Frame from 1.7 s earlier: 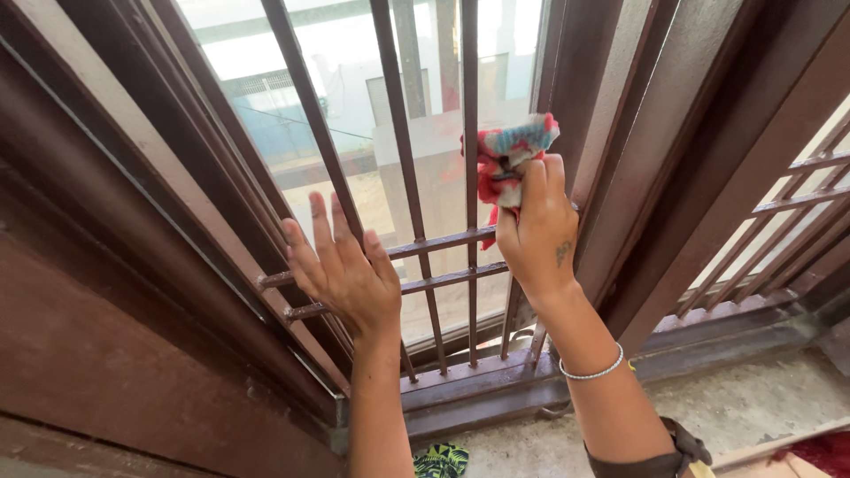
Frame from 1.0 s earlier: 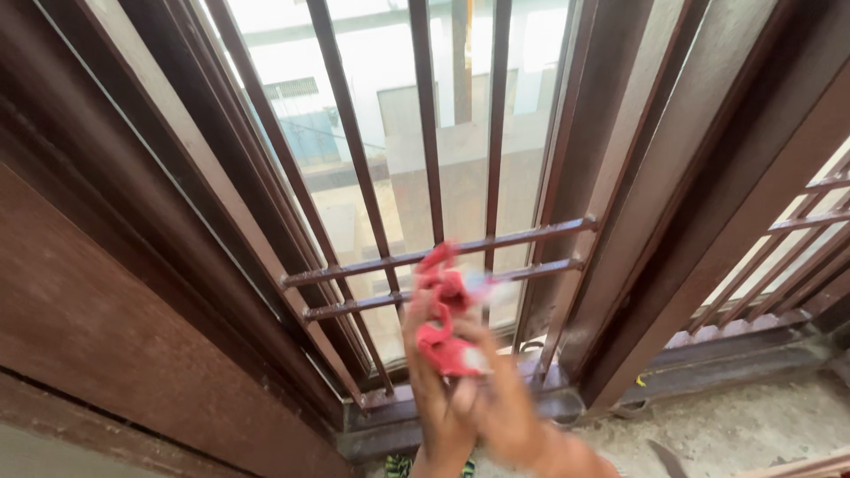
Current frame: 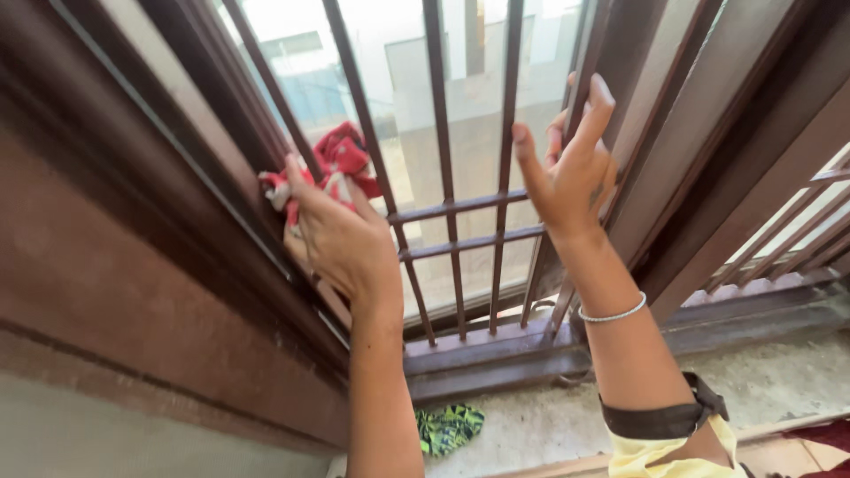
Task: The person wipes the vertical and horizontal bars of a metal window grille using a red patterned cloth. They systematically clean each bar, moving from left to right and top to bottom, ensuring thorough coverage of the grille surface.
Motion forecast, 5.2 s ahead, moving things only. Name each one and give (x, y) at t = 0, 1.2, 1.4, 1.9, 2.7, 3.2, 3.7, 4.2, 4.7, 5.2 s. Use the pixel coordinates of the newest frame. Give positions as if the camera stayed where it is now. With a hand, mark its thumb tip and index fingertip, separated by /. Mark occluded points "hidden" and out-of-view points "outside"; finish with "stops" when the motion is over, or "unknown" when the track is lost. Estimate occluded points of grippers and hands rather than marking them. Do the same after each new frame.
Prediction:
red patterned cloth: (332, 170) (377, 30) (394, 98) (449, 236) (450, 79) (464, 195) outside (529, 159) (585, 187) (610, 75)
left hand: (350, 182)/(288, 161) (401, 62)/(352, 50) (414, 138)/(376, 128) (462, 258)/(410, 210) (467, 128)/(423, 113) (461, 224)/(438, 179) (539, 48)/outside (557, 203)/(527, 168) (588, 204)/(571, 184) (626, 125)/(630, 100)
right hand: (513, 124)/(588, 74) (550, 131)/(589, 86) (551, 134)/(592, 87) (555, 143)/(572, 96) (560, 139)/(582, 93) (565, 133)/(570, 101) (621, 122)/(546, 126) (580, 160)/(573, 116) (597, 242)/(613, 201) (708, 234)/(706, 256)

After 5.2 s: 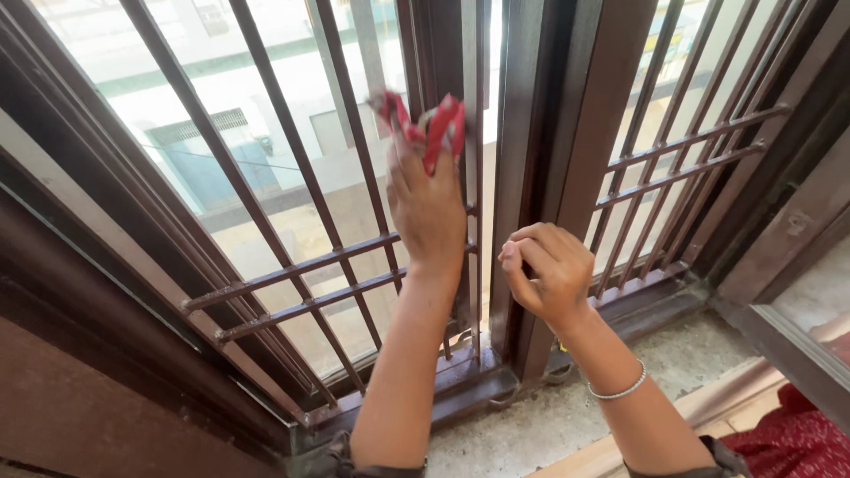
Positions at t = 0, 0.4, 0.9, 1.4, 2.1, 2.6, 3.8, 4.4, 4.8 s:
red patterned cloth: (428, 127) (418, 180) (406, 194) (371, 226) (105, 126) (176, 207) (240, 147) (283, 255) (331, 91)
left hand: (450, 164)/(447, 144) (431, 211)/(427, 187) (422, 227)/(424, 215) (384, 236)/(368, 219) (138, 129)/(66, 109) (201, 210)/(137, 196) (252, 156)/(193, 141) (311, 273)/(254, 245) (279, 55)/(231, 35)
right hand: (510, 238)/(515, 255) (431, 195)/(434, 181) (409, 130)/(410, 90) (435, 153)/(434, 113) (354, 178)/(425, 118) (351, 178)/(420, 117) (399, 160)/(416, 120) (412, 133)/(406, 175) (418, 138)/(412, 177)

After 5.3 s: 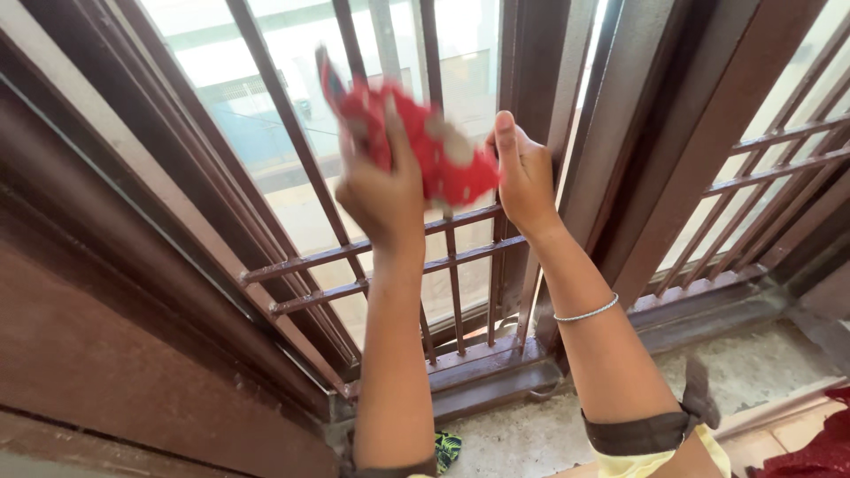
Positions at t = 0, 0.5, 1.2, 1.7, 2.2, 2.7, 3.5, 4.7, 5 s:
red patterned cloth: (412, 139) (418, 180) (481, 47) (479, 160) (538, 166) (544, 75) (403, 265) (242, 114) (280, 189)
left hand: (396, 118)/(357, 112) (409, 196)/(385, 188) (470, 50)/(409, 6) (466, 179)/(434, 156) (522, 212)/(487, 160) (547, 109)/(542, 53) (403, 278)/(390, 255) (251, 125)/(169, 111) (291, 205)/(223, 189)
right hand: (508, 122)/(489, 159) (509, 116)/(494, 162) (554, 110)/(507, 95) (522, 125)/(487, 129) (613, 145)/(567, 146) (694, 155)/(647, 170) (550, 135)/(557, 121) (417, 148)/(457, 91) (416, 156)/(499, 66)

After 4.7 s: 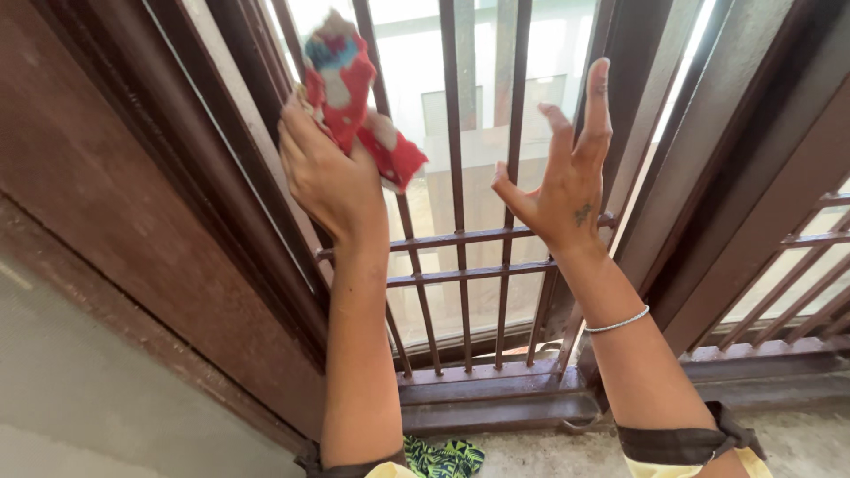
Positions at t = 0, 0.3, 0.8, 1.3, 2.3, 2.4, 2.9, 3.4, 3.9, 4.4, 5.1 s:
red patterned cloth: (352, 106) (368, 175) (418, 43) (424, 133) (489, 37) (495, 61) (485, 140) (502, 307) (678, 192) (505, 70) (516, 121)
left hand: (356, 117)/(298, 97) (374, 190)/(323, 169) (404, 21)/(313, 0) (413, 140)/(371, 117) (476, 53)/(430, 15) (476, 82)/(435, 46) (485, 166)/(438, 134) (496, 276)/(476, 247) (472, 255)/(420, 231) (382, 202)/(359, 191) (425, 118)/(404, 132)
right hand: (497, 153)/(545, 105) (496, 160)/(592, 85) (496, 163)/(615, 86) (495, 164)/(609, 90) (491, 164)/(607, 94) (495, 166)/(609, 97) (488, 167)/(605, 97) (535, 193)/(602, 123) (628, 211)/(640, 181) (499, 92)/(543, 44) (504, 134)/(530, 107)

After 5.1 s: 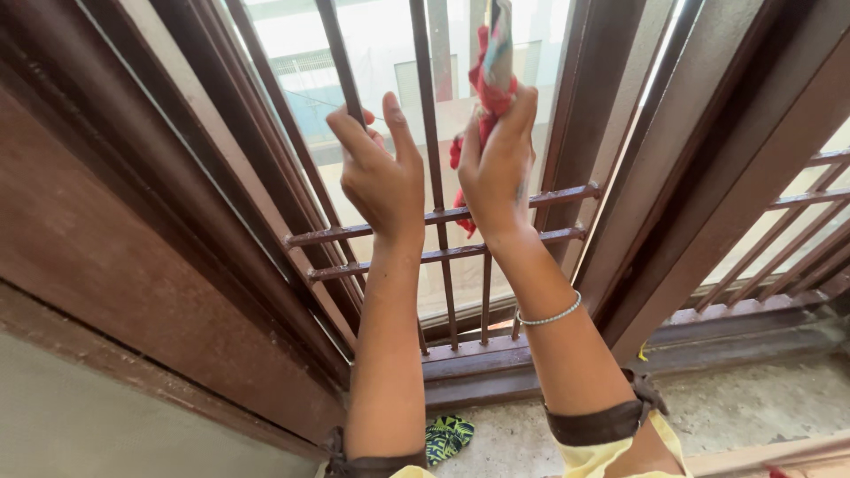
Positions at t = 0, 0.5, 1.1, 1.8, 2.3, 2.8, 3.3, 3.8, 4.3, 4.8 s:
red patterned cloth: (489, 100) (470, 194) (668, 79) (544, 75) (543, 146) (422, 269) (186, 73) (263, 42) (284, 78) (329, 188)
left hand: (392, 99)/(370, 115) (382, 112)/(359, 120) (385, 129)/(363, 135) (380, 125)/(368, 134) (386, 125)/(371, 134) (434, 297)/(424, 254) outside outside (279, 50)/(243, 70) (337, 179)/(312, 197)
right hand: (477, 113)/(503, 84) (491, 217)/(502, 192) (553, 26)/outside (545, 62)/(564, 50) (536, 147)/(551, 149) (467, 282)/(424, 255) (497, 122)/(584, 61) (524, 125)/(540, 125) stops

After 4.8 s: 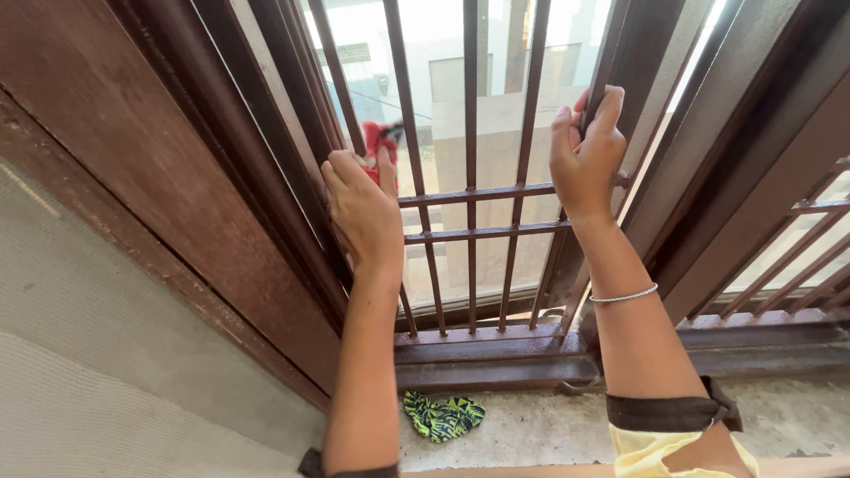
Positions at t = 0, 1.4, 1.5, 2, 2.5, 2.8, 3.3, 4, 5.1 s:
red patterned cloth: (376, 153) outside outside (428, 70) (437, 189) outside (503, 40) (541, 149) (553, 199)
left hand: (384, 145)/(359, 161) outside outside (433, 65)/(403, 73) (451, 197)/(411, 168) outside (495, 45)/(465, 42) (551, 170)/(498, 132) (560, 199)/(519, 178)
right hand: (567, 108)/(580, 110) (579, 108)/(593, 112) (580, 109)/(593, 111) (577, 108)/(590, 109) (576, 110)/(592, 111) (575, 109)/(594, 110) (576, 111)/(592, 112) (627, 96)/(586, 112) (640, 110)/(581, 120)

